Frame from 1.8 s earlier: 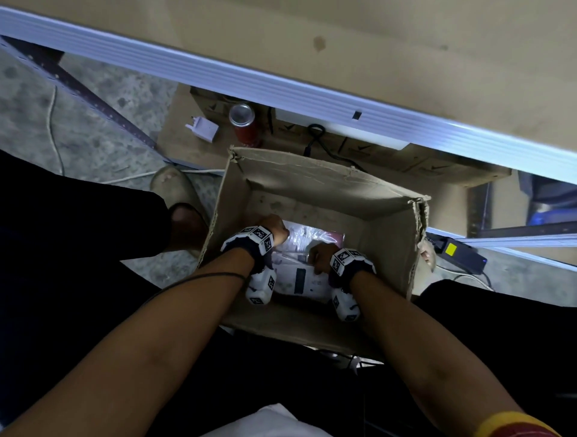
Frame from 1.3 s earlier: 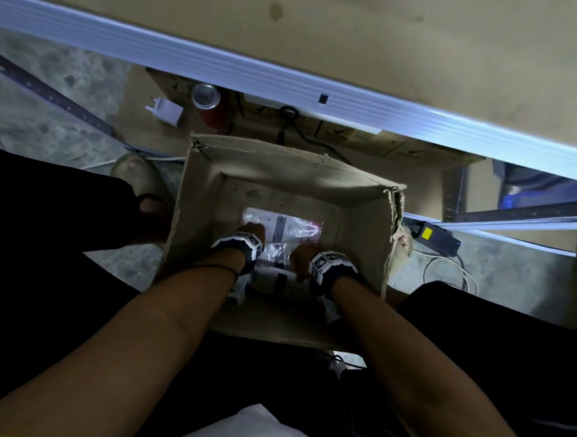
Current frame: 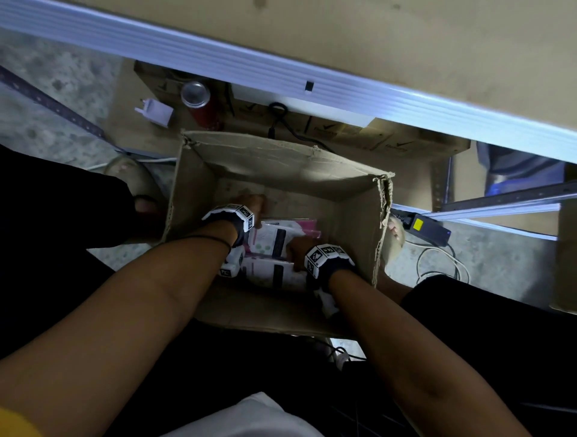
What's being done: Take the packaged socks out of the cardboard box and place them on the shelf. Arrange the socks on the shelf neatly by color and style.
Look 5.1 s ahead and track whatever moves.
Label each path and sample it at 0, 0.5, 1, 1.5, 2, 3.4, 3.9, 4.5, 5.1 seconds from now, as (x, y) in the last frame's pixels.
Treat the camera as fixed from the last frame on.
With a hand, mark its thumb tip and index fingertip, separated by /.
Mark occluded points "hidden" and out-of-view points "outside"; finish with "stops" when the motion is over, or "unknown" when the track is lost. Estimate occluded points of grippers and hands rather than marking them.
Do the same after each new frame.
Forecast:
bunch of pink and white sock packs: (278, 236) (269, 219) (262, 180) outside outside outside outside outside outside
purple pack of beige socks: (275, 275) (284, 247) (299, 224) (415, 96) outside outside outside outside outside
left hand: (258, 223)/(259, 210) (259, 211)/(266, 217) (254, 192)/(262, 192) outside unknown
right hand: (297, 260)/(292, 249) (303, 227)/(303, 217) (350, 195)/(332, 193) outside outside outside outside outside outside

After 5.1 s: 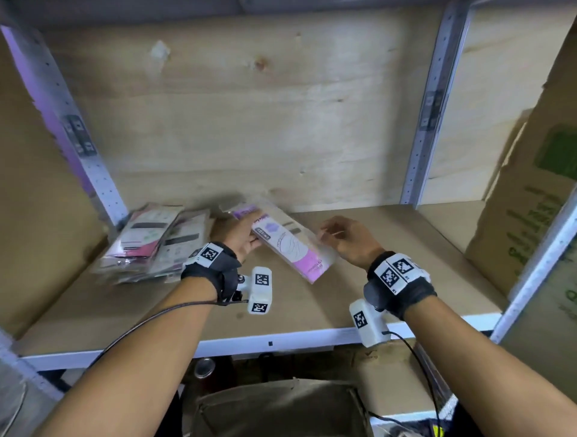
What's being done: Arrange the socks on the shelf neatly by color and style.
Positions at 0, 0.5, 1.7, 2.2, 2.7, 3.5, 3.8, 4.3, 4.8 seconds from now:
purple pack of beige socks: (283, 239) (315, 245) (339, 243) (382, 239) (394, 236) stops
purple pack of beige socks: (182, 241) (182, 241) (182, 241) (182, 241) (182, 241) (182, 241) (182, 241) (181, 244) (218, 237)
left hand: (263, 215)/(264, 218) (307, 260)/(306, 251) (331, 249)/(326, 244) (375, 244)/(371, 241) (389, 241)/(389, 238) (271, 221)/(271, 225) (179, 229)/(181, 233) (139, 238)/(140, 247) (189, 226)/(193, 234)
right hand: (318, 234)/(318, 231) (330, 258)/(338, 250) (357, 245)/(357, 242) (401, 239)/(400, 236) (415, 237)/(414, 233) (337, 243)/(335, 242) (246, 249)/(243, 248) (178, 257)/(193, 252) (231, 244)/(234, 238)

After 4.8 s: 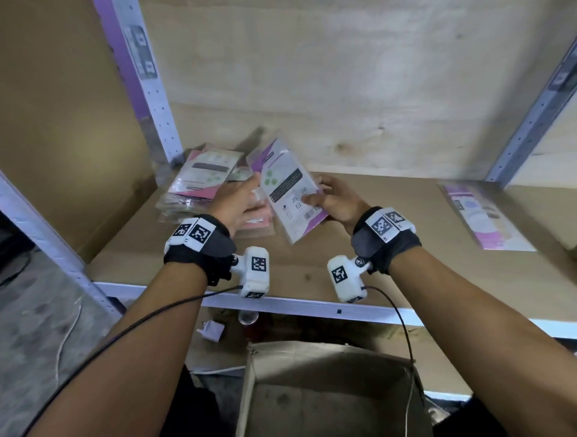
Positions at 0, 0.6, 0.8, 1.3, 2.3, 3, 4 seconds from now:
purple pack of beige socks: (288, 189) (337, 204) (352, 212) (371, 220) (372, 228) (395, 224) (483, 209)
left hand: (262, 172)/(262, 182) (324, 184)/(324, 189) (341, 187)/(340, 190) (320, 179)/(321, 185) (312, 178)/(312, 194) (334, 176)/(345, 187) (484, 228)/(472, 217)
right hand: (304, 200)/(308, 194) (372, 202)/(373, 191) (382, 213)/(380, 206) (404, 226)/(395, 209) (411, 234)/(397, 215) (436, 228)/(430, 215) (523, 222)/(517, 216)

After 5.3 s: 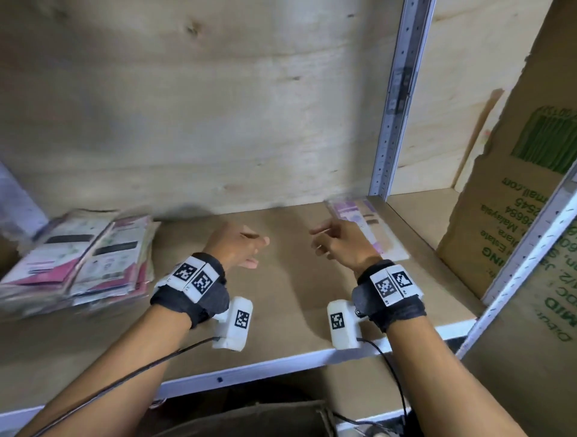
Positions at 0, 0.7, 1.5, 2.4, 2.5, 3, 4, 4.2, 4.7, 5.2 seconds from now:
pink pack of black socks: (113, 254) (113, 254) (177, 254) (230, 252) (235, 253) (247, 270) (256, 252) (253, 246) (272, 254) (301, 242)
left hand: (269, 240)/(262, 241) (72, 251)/(77, 251) (136, 244)/(140, 249) (195, 241)/(201, 240) (189, 236)/(193, 235) (184, 227)/(193, 247) (189, 226)/(221, 254) (226, 238)/(243, 258) (261, 277)/(257, 265) (296, 262)/(289, 255)
right hand: (320, 240)/(313, 235) (136, 246)/(150, 248) (186, 258)/(190, 257) (264, 256)/(259, 248) (268, 256)/(262, 248) (286, 264)/(274, 254) (296, 252)/(288, 245) (289, 255)/(287, 246) (291, 278)/(298, 270) (315, 261)/(325, 257)

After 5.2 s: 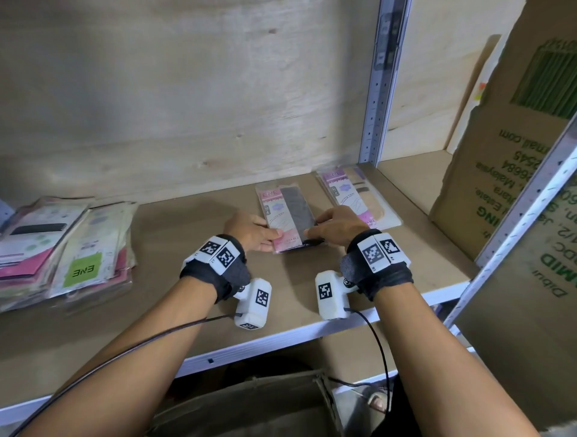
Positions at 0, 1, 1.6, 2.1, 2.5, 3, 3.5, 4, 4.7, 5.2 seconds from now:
pink pack of black socks: (288, 215) (301, 210) (293, 204) stops
green pack of liner socks: (94, 247) (94, 247) (94, 247) (84, 249) (108, 253) (173, 225) (193, 229) (211, 247) (221, 250) (228, 231)
left hand: (283, 237)/(276, 230) (280, 225)/(263, 220) (81, 238)/(84, 242) (14, 273)/(17, 278) (42, 278)/(48, 273) (156, 245)/(151, 237) (169, 210)/(176, 224) (161, 204)/(169, 218) (163, 207)/(181, 224) (222, 260)/(222, 255)
right hand: (303, 234)/(313, 229) (320, 212)/(325, 204) (175, 248)/(173, 248) (82, 258)/(125, 253) (132, 263)/(145, 258) (184, 199)/(185, 209) (216, 237)/(218, 239) (238, 238)/(231, 242) (248, 251)/(248, 248) (248, 247)/(248, 241)

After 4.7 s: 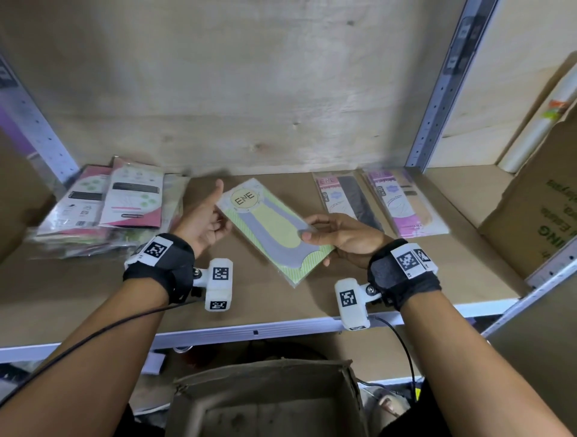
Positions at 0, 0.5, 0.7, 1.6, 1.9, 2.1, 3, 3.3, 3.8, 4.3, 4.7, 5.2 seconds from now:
green pack of liner socks: (274, 231) (282, 214) (281, 213) (283, 221) (284, 212) (286, 209) (293, 206) (294, 205) (298, 203) (308, 194) stops
left hand: (224, 182)/(236, 201) (272, 240)/(271, 237) (265, 238)/(263, 233) (269, 236)/(262, 238) (275, 228)/(270, 230) (280, 224)/(274, 225) (281, 218)/(276, 219) (280, 215)/(274, 213) (279, 210)/(271, 204) (350, 207)/(342, 202) (350, 209)/(333, 196) (306, 202)/(292, 193)
right hand: (302, 236)/(298, 233) (299, 232)/(297, 227) (305, 239)/(304, 231) (301, 230)/(309, 220) (301, 224)/(306, 215) (301, 220)/(306, 212) (300, 221)/(305, 211) (299, 223)/(304, 212) (307, 214)/(310, 206) (364, 210)/(364, 204) (359, 208)/(360, 201) (342, 200)/(340, 194)

